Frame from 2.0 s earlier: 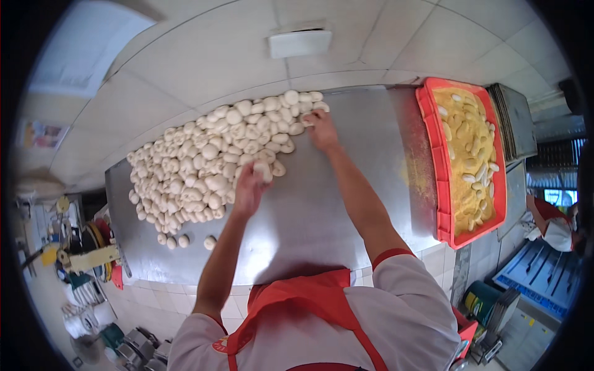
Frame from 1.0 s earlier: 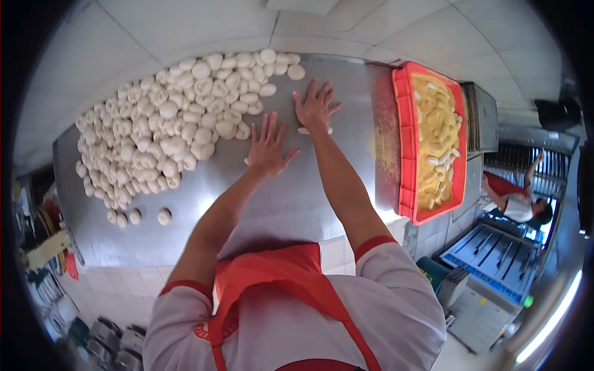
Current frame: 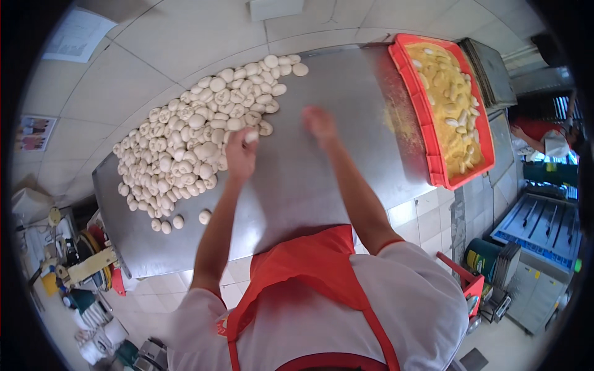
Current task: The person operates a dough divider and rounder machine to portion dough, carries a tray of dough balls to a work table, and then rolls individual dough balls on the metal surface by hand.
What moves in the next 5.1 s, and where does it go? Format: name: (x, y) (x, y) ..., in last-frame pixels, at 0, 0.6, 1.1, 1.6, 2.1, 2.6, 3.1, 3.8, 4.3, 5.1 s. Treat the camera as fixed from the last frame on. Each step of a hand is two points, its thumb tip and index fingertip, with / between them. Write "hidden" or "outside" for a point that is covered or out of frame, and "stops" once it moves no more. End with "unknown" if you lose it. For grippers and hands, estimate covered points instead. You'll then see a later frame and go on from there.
white dough piece: (251, 137) (289, 225) (316, 194) (347, 158) hidden hidden hidden hidden hidden hidden
white dough piece: hidden (335, 192) (322, 131) (360, 167) hidden hidden hidden hidden hidden hidden
white dough piece: hidden hidden hidden hidden (262, 142) (270, 220) (261, 156) (442, 120) hidden hidden
white dough piece: hidden hidden hidden hidden (257, 103) (328, 191) (333, 126) (444, 133) hidden hidden
left hand: (255, 143)/(253, 131) (293, 222)/(284, 202) (311, 133)/(295, 106) (328, 168)/(320, 147) (263, 146)/(262, 141) (280, 231)/(272, 215) (302, 145)/(285, 119) (281, 118)/(279, 102) (277, 195)/(273, 187) (312, 149)/(296, 124)
right hand: (309, 111)/(305, 114) (329, 200)/(340, 180) (314, 107)/(328, 91) (368, 155)/(350, 147) (256, 99)/(262, 99) (332, 197)/(329, 189) (296, 111)/(314, 93) (445, 148)/(424, 121) (275, 102)/(278, 96) (302, 118)/(318, 102)

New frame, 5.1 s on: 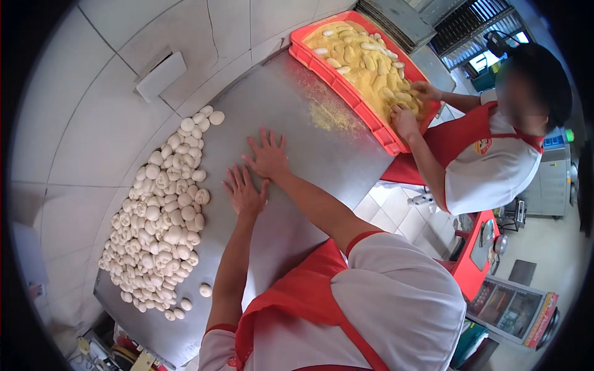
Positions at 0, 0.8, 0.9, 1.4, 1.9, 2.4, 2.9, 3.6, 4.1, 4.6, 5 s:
white dough piece: hidden hidden hidden (243, 254) (249, 233) (255, 213) hidden hidden hidden hidden hidden
white dough piece: (216, 118) (216, 118) (216, 118) (252, 167) (262, 176) (272, 186) hidden hidden hidden hidden hidden
white dough piece: hidden hidden hidden hidden hidden hidden hidden (243, 267) (228, 242) (258, 258) (250, 237)
white dough piece: hidden hidden hidden hidden hidden hidden hidden (201, 114) (207, 115) (295, 196) (281, 191)
left hand: (267, 182)/(243, 165) (197, 127)/(184, 124) (189, 134)/(180, 128) (245, 260)/(241, 252) (271, 220)/(245, 199) (263, 217)/(247, 207) (213, 134)/(195, 123) (245, 269)/(238, 265) (234, 244)/(225, 239) (261, 262)/(253, 255) (268, 212)/(243, 194)
right hand: (245, 158)/(253, 135) (365, 101)/(344, 96) (289, 100)/(281, 102) (266, 165)/(257, 160) (266, 201)/(276, 172) (268, 186)/(274, 171) (388, 111)/(367, 104) (263, 156)/(267, 156) (208, 117)/(210, 121) (301, 196)/(298, 189) (269, 199)/(275, 172)

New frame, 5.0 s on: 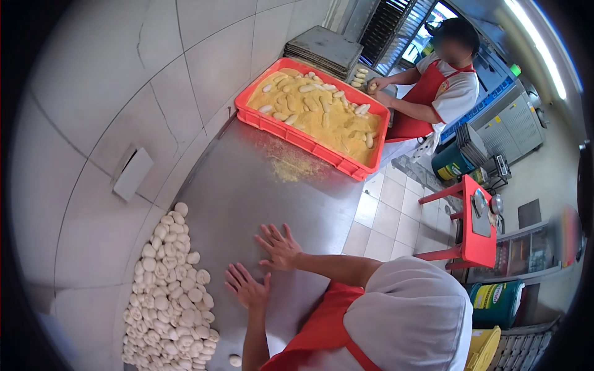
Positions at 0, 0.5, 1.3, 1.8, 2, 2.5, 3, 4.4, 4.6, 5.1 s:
white dough piece: (258, 301) (239, 279) hidden hidden hidden hidden hidden hidden hidden hidden
white dough piece: (271, 251) (254, 251) hidden hidden hidden hidden hidden hidden hidden hidden
white dough piece: hidden hidden (192, 254) (277, 318) (281, 303) (292, 256) (305, 201) hidden hidden hidden
white dough piece: hidden hidden (182, 214) (298, 239) (301, 234) (309, 219) (318, 201) hidden hidden hidden
white dough piece: hidden hidden hidden hidden hidden hidden hidden (230, 289) (259, 275) (322, 179)
left hand: (266, 274)/(237, 264) (248, 276)/(234, 273) (196, 257)/(191, 258) (288, 322)/(277, 318) (286, 303)/(261, 297) (255, 255)/(227, 248) (260, 251)/(239, 242) (253, 259)/(225, 251) (262, 268)/(238, 262) (207, 243)/(189, 242)
right hand: (262, 261)/(259, 235) (253, 253)/(256, 243) (184, 211)/(187, 204) (301, 244)/(293, 234) (303, 267)/(298, 247) (242, 216)/(244, 193) (334, 183)/(305, 192) (248, 225)/(251, 200) (251, 225)/(253, 204) (355, 175)/(321, 161)

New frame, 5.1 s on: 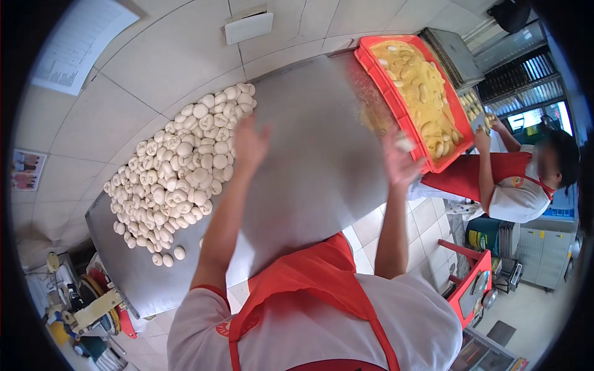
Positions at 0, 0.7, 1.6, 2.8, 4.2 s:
white dough piece: hidden hidden hidden (260, 226) (401, 132)
white dough piece: hidden hidden hidden (260, 108) (410, 137)
left hand: (269, 126)/(253, 116) (263, 231)/(254, 235) (295, 175)/(274, 157) (264, 231)/(258, 230) (296, 131)/(280, 113)
right hand: (430, 159)/(409, 130) (271, 119)/(276, 112) (298, 136)/(311, 120) (260, 114)/(262, 101) (436, 155)/(408, 124)

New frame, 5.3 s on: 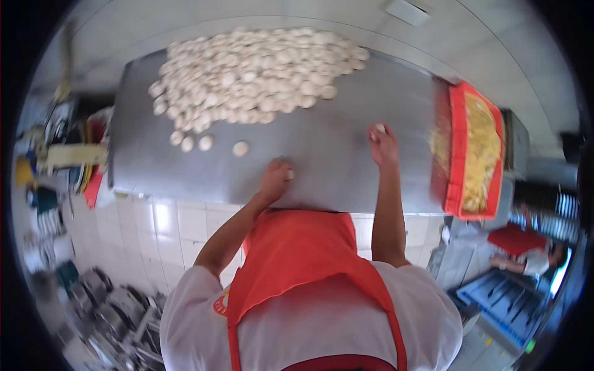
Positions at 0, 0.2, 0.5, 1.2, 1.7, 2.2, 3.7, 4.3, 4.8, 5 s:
white dough piece: (290, 173) (292, 175) (302, 169) (326, 154) (497, 134) hidden hidden hidden hidden hidden
white dough piece: (379, 130) (360, 175) (360, 168) (361, 151) (501, 134) hidden hidden hidden hidden hidden
white dough piece: hidden hidden hidden hidden hidden (338, 121) (422, 160) hidden hidden hidden
white dough piece: hidden hidden hidden hidden hidden (377, 64) (421, 172) hidden hidden hidden
white dough piece: hidden hidden hidden hidden hidden hidden hidden (327, 110) (325, 134) (325, 143)
white dough piece: hidden hidden hidden hidden hidden hidden hidden (351, 66) (378, 176) (378, 166)
left hand: (289, 178)/(288, 169) (291, 178)/(292, 171) (316, 188)/(318, 168) (331, 165)/(324, 147) (351, 56)/(348, 43) (332, 125)/(332, 117) (382, 141)/(379, 118) (331, 117)/(326, 105) (317, 197)/(315, 170) (344, 167)/(345, 137)
right hand: (375, 127)/(376, 124) (352, 175)/(362, 169) (346, 173)/(366, 159) (358, 153)/(365, 151) (467, 124)/(460, 116) (380, 60)/(382, 62) (447, 179)/(430, 158) (351, 63)/(357, 63) (366, 182)/(383, 172) (372, 126)/(394, 123)

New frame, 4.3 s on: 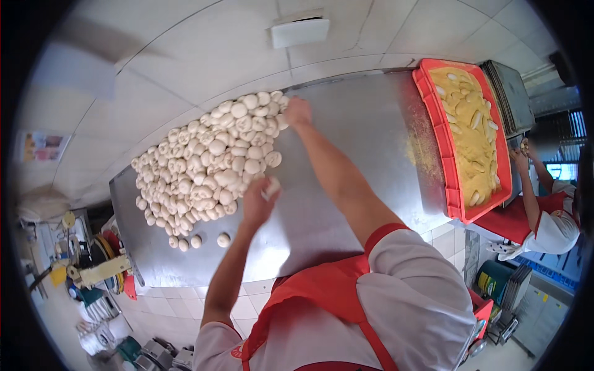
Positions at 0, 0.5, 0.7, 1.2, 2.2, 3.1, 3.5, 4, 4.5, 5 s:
white dough piece: (271, 187) (284, 205) (288, 212) (299, 225) hidden hidden hidden hidden hidden hidden
white dough piece: (286, 111) (356, 214) (353, 205) (345, 180) hidden hidden hidden hidden hidden hidden
white dough piece: hidden hidden hidden hidden (271, 219) (314, 187) (364, 197) hidden hidden hidden
white dough piece: hidden hidden hidden hidden (270, 133) (340, 185) (372, 211) hidden hidden hidden
white dough piece: hidden hidden hidden hidden hidden hidden (273, 129) (284, 123) (342, 200) (351, 187)
white dough piece: hidden hidden hidden hidden hidden hidden hidden hidden (265, 132) (292, 160)
left hand: (278, 191)/(268, 183) (307, 255)/(295, 234) (318, 223)/(306, 194) (305, 233)/(296, 219) (269, 225)/(266, 215) (324, 184)/(310, 161) (344, 201)/(337, 177) (272, 139)/(270, 121) (259, 131)/(262, 125) (308, 227)/(300, 203)
right hand: (285, 109)/(290, 104) (347, 225)/(360, 209) (329, 168)/(352, 152) (339, 185)/(349, 179) (275, 136)/(273, 127) (333, 150)/(349, 135) (396, 201)/(370, 190) (288, 124)/(296, 118) (341, 195)/(347, 184) (341, 193)/(359, 175)

